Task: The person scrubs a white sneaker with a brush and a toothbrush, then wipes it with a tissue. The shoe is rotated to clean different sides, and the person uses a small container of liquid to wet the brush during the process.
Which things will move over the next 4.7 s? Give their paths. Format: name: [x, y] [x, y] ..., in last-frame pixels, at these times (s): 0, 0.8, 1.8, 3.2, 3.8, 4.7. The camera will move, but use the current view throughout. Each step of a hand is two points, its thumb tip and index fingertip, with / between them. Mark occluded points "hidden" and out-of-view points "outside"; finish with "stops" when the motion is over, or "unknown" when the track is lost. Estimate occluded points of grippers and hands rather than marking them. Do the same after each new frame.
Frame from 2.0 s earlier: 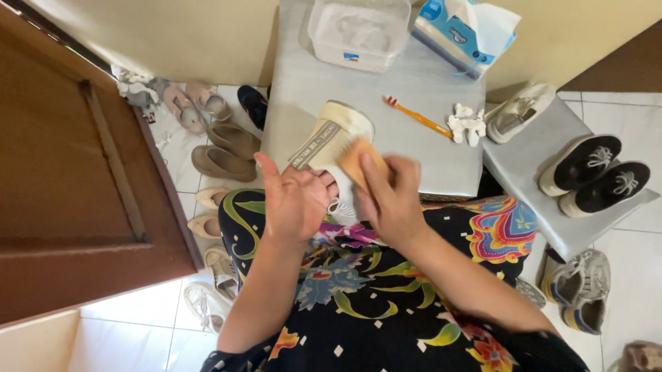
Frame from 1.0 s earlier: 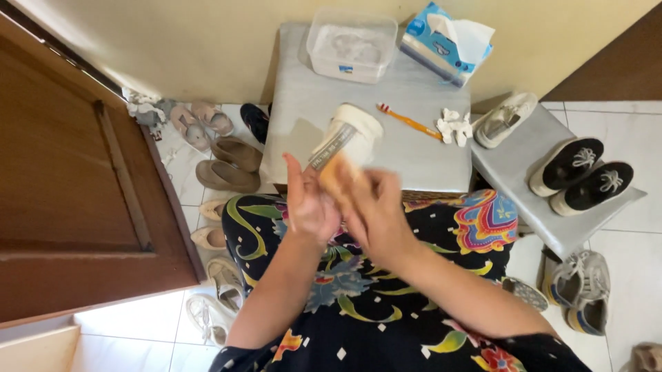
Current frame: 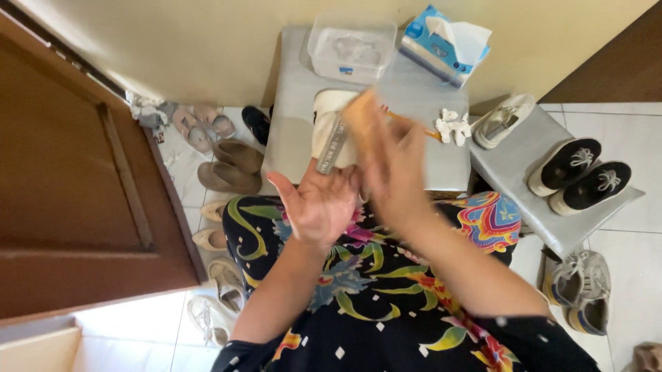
white knit sneaker: [335, 134] [349, 130] [351, 157] [352, 190] [342, 200] [335, 185]
wooden scrub brush: [364, 120] [354, 149] [368, 127] [389, 139] [388, 139] [344, 191]
left hand: [265, 175]/[333, 141] [283, 171]/[352, 148] [321, 149]/[331, 165] [342, 143]/[345, 150] [367, 180]/[355, 158] [340, 126]/[345, 162]
right hand: [367, 167]/[368, 118] [355, 176]/[368, 125] [364, 175]/[369, 131] [392, 136]/[389, 118] [389, 139]/[388, 118] [356, 202]/[349, 172]

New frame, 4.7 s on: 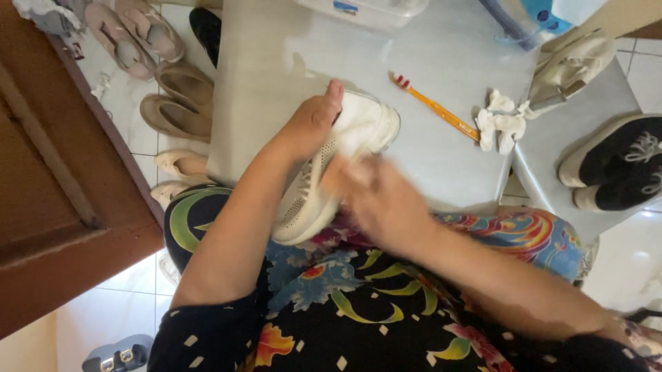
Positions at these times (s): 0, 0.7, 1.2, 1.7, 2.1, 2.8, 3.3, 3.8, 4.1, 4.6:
white knit sneaker: [329, 165] [330, 164] [332, 163] [329, 158] [330, 160] [331, 156] [331, 162] [331, 167] [366, 129] [328, 160]
wooden scrub brush: [341, 178] [340, 185] [372, 143] [346, 169] [358, 152] [332, 183] [380, 102] [426, 72] [452, 68] [405, 106]
left hand: [341, 80]/[344, 125] [341, 85]/[348, 125] [338, 79]/[352, 123] [327, 77]/[344, 117] [331, 78]/[351, 114] [324, 77]/[345, 111] [325, 82]/[351, 114] [355, 117]/[352, 119] [344, 167]/[349, 119] [284, 215]/[307, 214]
right hand: [355, 190]/[350, 153] [356, 195]/[343, 163] [374, 182]/[366, 152] [360, 191]/[349, 154] [361, 169]/[358, 134] [345, 188]/[334, 155] [372, 129]/[375, 87] [423, 89]/[439, 45] [451, 72]/[474, 28] [410, 120]/[421, 76]

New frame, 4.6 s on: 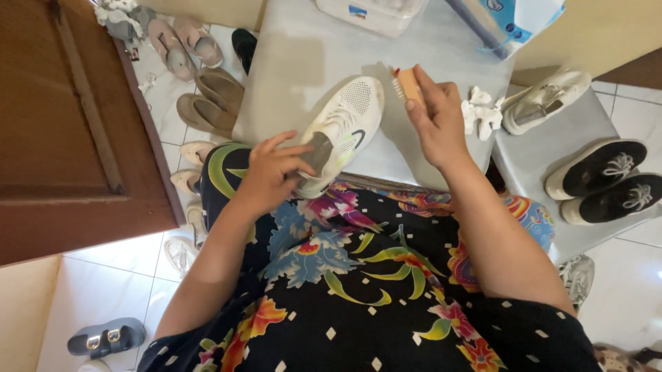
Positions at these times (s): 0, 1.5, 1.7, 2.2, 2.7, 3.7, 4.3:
white knit sneaker: [339, 132] [380, 94] [373, 95] [379, 95] [374, 83] [363, 94] [365, 94]
wooden scrub brush: [408, 90] [356, 153] [397, 109] [364, 156] [460, 67] [479, 67] [467, 72]
orange toothbrush: [430, 87] [430, 87] [418, 73] [420, 83] stops
left hand: [295, 179]/[316, 179] [344, 98]/[343, 114] [348, 105]/[338, 120] [353, 108]/[340, 124] [374, 119]/[356, 124] [328, 110]/[334, 106] [332, 127]/[333, 121]
right hand: [411, 101]/[421, 67] [358, 161]/[355, 133] [387, 130]/[387, 104] [365, 165]/[358, 144] [461, 80]/[471, 44] [486, 71]/[494, 43] [476, 73]/[477, 45]

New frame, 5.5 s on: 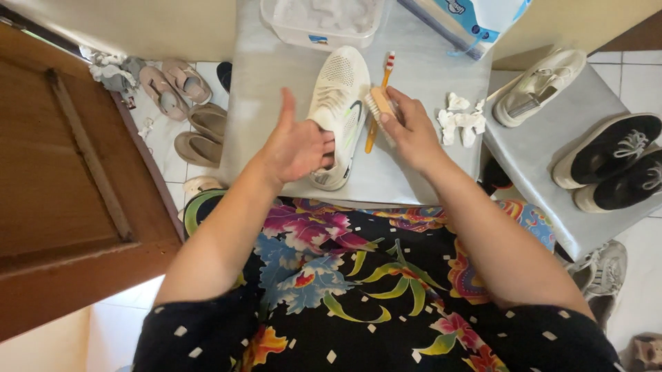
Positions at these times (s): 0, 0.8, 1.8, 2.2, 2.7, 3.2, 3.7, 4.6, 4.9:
wooden scrub brush: [382, 112] [355, 138] [358, 140] [352, 148] [337, 167] [343, 162] [360, 128] [345, 165] [368, 122]
left hand: [280, 76]/[354, 118] [266, 91]/[334, 140] [274, 89]/[360, 120] [275, 88]/[361, 120] [271, 86]/[355, 120] [274, 90]/[357, 117] [274, 88]/[358, 117] [274, 82]/[356, 114] [278, 86]/[351, 107]
right hand: [381, 115]/[387, 90] [350, 165]/[346, 145] [353, 161]/[351, 132] [351, 167]/[347, 133] [342, 179]/[337, 148] [345, 175]/[338, 142] [360, 152]/[358, 119] [348, 185]/[343, 152] [370, 139]/[374, 107]

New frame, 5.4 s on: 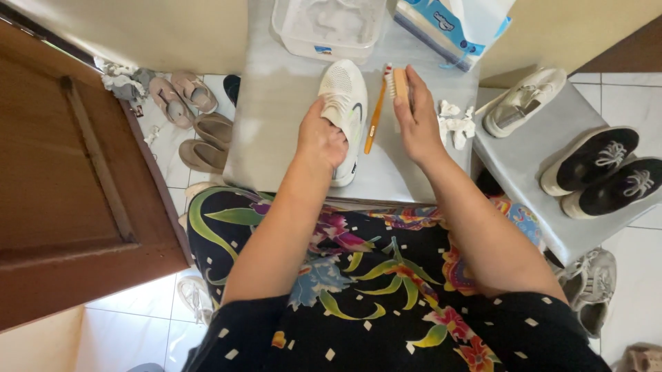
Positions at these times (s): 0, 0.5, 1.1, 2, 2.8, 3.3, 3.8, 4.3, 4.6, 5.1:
white knit sneaker: [344, 114] [340, 111] [339, 116] [339, 140] [321, 151] [321, 153] [327, 155] [330, 160] [331, 163] [329, 153]
wooden scrub brush: [399, 95] [400, 104] [343, 149] [407, 83] [364, 121] [367, 117] [394, 101] [394, 132] [392, 144] [403, 102]
left hand: [326, 97]/[346, 98] [309, 90]/[328, 93] [305, 143]/[326, 127] [319, 152]/[335, 138] [330, 161]/[341, 170] [339, 173]/[345, 190] [347, 184]/[353, 184] [352, 187]/[354, 196] [355, 191]/[358, 194] [342, 182]/[349, 195]
right hand: [398, 96]/[411, 68] [400, 104]/[410, 78] [343, 173]/[342, 143] [402, 109]/[416, 68] [367, 133]/[370, 96] [372, 135]/[378, 95] [391, 129]/[400, 81] [397, 146]/[411, 107] [397, 155]/[415, 118] [399, 128]/[416, 85]

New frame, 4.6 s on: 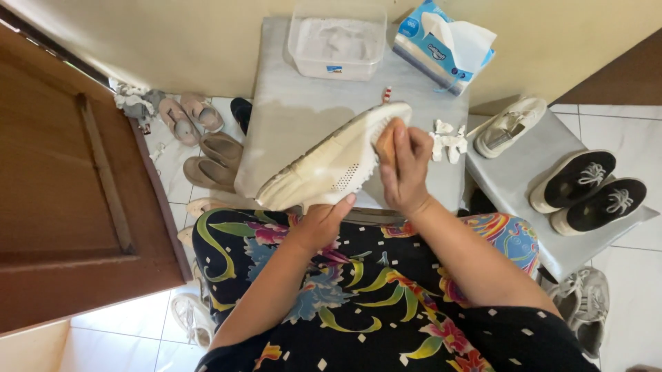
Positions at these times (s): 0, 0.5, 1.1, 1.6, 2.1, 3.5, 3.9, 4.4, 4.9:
white knit sneaker: [331, 160] [329, 153] [330, 147] [320, 136] [283, 137] [296, 137] [277, 89] [359, 99] [368, 109]
wooden scrub brush: [388, 144] [398, 105] [412, 102] [357, 139] [390, 92] [527, 141] [522, 143] [415, 119] [344, 172]
left hand: [354, 185]/[356, 192] [341, 180]/[347, 193] [275, 135]/[325, 132] [243, 111]/[317, 112] [222, 101]/[269, 120] [288, 182]/[251, 151] [265, 148]/[231, 123] [343, 175]/[293, 134] [349, 177]/[308, 141]
right hand: [393, 155]/[408, 119] [394, 129]/[409, 90] [408, 127]/[421, 88] [365, 133]/[373, 133] [389, 103]/[395, 72] [533, 138]/[548, 120] [525, 142]/[546, 128] [400, 157]/[422, 112] [358, 188]/[357, 150]

